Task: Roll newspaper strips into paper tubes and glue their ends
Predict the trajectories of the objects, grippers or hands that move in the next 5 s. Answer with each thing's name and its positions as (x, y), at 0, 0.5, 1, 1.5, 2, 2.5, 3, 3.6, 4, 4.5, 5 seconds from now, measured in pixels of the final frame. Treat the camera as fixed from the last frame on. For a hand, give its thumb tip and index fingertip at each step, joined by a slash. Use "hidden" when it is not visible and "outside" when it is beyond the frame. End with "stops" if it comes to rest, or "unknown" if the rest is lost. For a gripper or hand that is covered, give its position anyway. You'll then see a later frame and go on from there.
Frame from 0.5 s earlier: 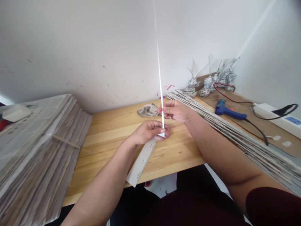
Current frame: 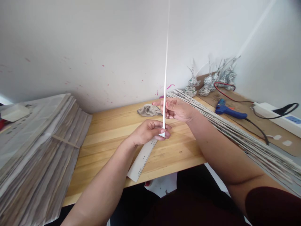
partly rolled white newspaper tube: (165, 85) (169, 86) (166, 86) (172, 86) (171, 82) (175, 85) (173, 93) (173, 95) (184, 92) (171, 94) (168, 103)
left hand: (168, 131)/(171, 129) (169, 133)/(171, 131) (169, 133)/(172, 131) (171, 135)/(173, 133) (171, 136)/(173, 134) (166, 131)/(169, 129) (154, 120)/(155, 119) (151, 119)/(152, 106) (156, 113)/(157, 120) (139, 106)/(137, 109) (138, 107)/(136, 110)
right hand: (165, 103)/(158, 107) (166, 100)/(161, 104) (166, 103)/(161, 107) (168, 102)/(165, 108) (169, 104)/(165, 106) (168, 98)/(171, 102) (167, 94)/(167, 97) (150, 118)/(153, 118) (154, 106)/(155, 106) (147, 117)/(152, 121) (162, 104)/(160, 107)

